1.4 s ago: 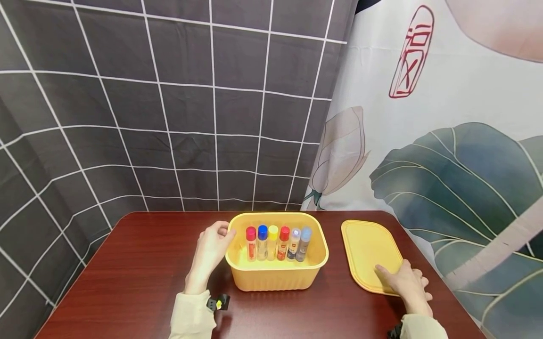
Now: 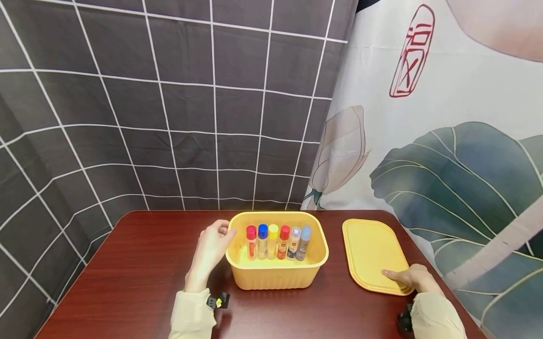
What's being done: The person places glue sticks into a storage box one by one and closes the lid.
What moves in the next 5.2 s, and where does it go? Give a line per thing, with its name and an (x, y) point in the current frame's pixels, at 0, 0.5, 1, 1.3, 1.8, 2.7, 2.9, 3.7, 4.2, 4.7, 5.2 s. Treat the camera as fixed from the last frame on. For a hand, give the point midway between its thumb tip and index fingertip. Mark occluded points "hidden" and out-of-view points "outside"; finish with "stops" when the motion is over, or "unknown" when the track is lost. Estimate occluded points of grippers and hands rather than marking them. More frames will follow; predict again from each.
yellow plastic box lid: (376, 255) (378, 254) (383, 247) (382, 242) (369, 220) (334, 198) (321, 200) (289, 214) (271, 223) stops
left hand: (236, 228) (236, 229) (236, 228) (236, 228) (236, 227) (236, 228) (236, 228) (234, 224) (225, 211) stops
right hand: (401, 277) (404, 276) (409, 257) (411, 245) (393, 228) (359, 218) (347, 220) (318, 232) (304, 239) (303, 242) (310, 231)

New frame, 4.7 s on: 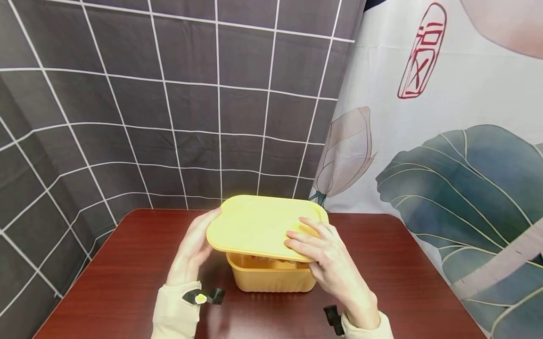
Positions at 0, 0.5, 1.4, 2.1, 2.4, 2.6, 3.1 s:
yellow plastic box lid: (268, 227) (272, 225) (276, 226) (279, 234) (279, 236) (279, 236) hidden
left hand: (226, 211) (230, 212) (232, 210) (240, 225) stops
right hand: (304, 246) (312, 235) (332, 220) (331, 225) stops

